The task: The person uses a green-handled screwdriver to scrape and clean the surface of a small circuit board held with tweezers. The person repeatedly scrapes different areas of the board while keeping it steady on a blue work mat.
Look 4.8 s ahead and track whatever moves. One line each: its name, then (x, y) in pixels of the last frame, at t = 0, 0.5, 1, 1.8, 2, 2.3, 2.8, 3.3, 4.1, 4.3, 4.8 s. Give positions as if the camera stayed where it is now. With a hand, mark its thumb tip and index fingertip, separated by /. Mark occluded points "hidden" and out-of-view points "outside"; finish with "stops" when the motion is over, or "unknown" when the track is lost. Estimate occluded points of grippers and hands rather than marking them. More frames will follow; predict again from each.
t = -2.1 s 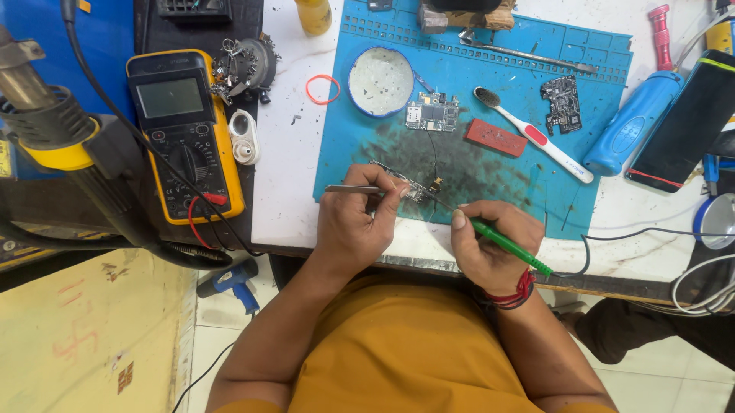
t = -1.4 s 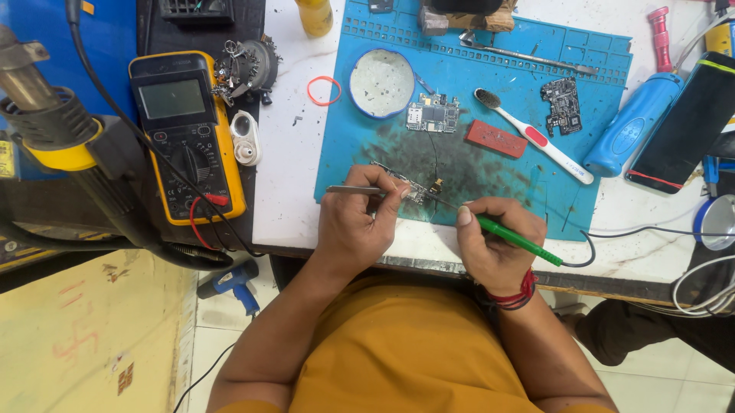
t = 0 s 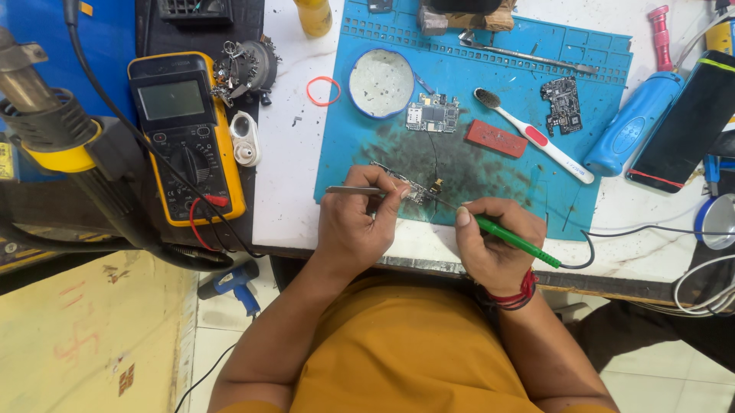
green-handled soldering iron: (494, 229) (493, 229) (495, 229) (497, 231) (497, 229) (495, 229) (492, 230) (460, 219) (484, 226) (499, 226) (501, 232)
small narrow circuit board: (407, 185) (407, 185) (406, 185) (407, 186) (407, 186) (407, 186) (407, 186) (417, 173) (443, 204) (441, 200) (441, 194)
left hand: (405, 189)/(390, 187) (405, 188)/(388, 186) (405, 188)/(388, 187) (406, 188)/(389, 187) (405, 188)/(389, 187) (405, 188)/(389, 187) (402, 188)/(386, 185) (393, 186)/(375, 183) (398, 191)/(384, 187) (404, 190)/(391, 188) (406, 188)/(392, 187)
right hand: (464, 208)/(471, 207) (465, 209)/(471, 207) (466, 210)/(472, 207) (467, 209)/(474, 208) (468, 208)/(473, 207) (467, 208)/(473, 207) (465, 202)/(465, 188) (433, 211)/(438, 190) (460, 219)/(491, 191) (483, 208)/(494, 196) (470, 212)/(477, 211)

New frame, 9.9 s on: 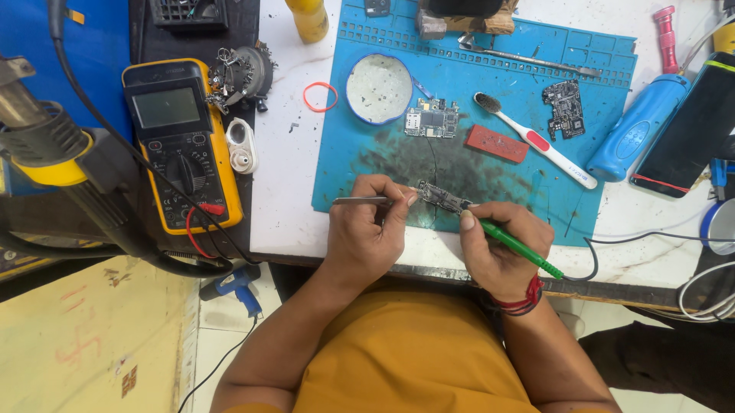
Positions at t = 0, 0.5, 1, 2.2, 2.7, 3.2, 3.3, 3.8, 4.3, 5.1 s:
green-handled soldering iron: (500, 234) (500, 234) (497, 233) (504, 237) (466, 221) (475, 224) (492, 218) (503, 240) (494, 236) (493, 236)
small narrow circuit board: (442, 198) (442, 198) (442, 199) (443, 199) (425, 208) (445, 189) stops
right hand: (469, 211)/(477, 211) (469, 210)/(478, 210) (468, 212)/(479, 209) (475, 211)/(484, 211) (450, 212)/(445, 191) (457, 206)/(461, 186) (466, 214)/(494, 187) (472, 214)/(479, 214) (463, 213)/(472, 211) (463, 213)/(471, 214)

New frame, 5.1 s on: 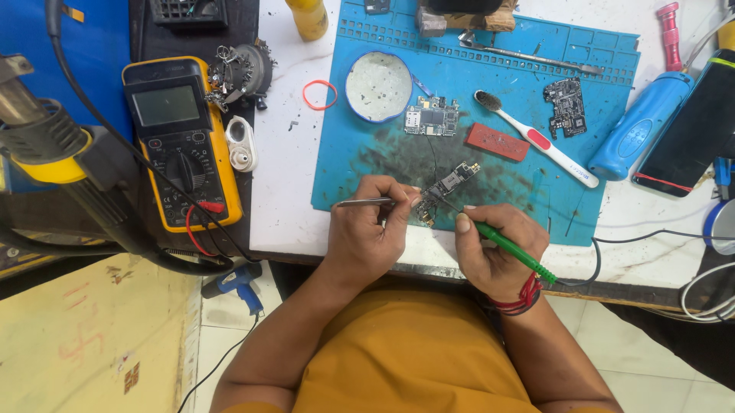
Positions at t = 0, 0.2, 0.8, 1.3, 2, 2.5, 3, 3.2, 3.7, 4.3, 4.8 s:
green-handled soldering iron: (494, 235) (502, 238) (557, 204) (553, 202) (500, 243) (497, 239) stops
right hand: (464, 213)/(472, 213) (473, 214)/(480, 212) (536, 182)/(543, 177) (532, 179)/(539, 174) (471, 215)/(476, 217) stops

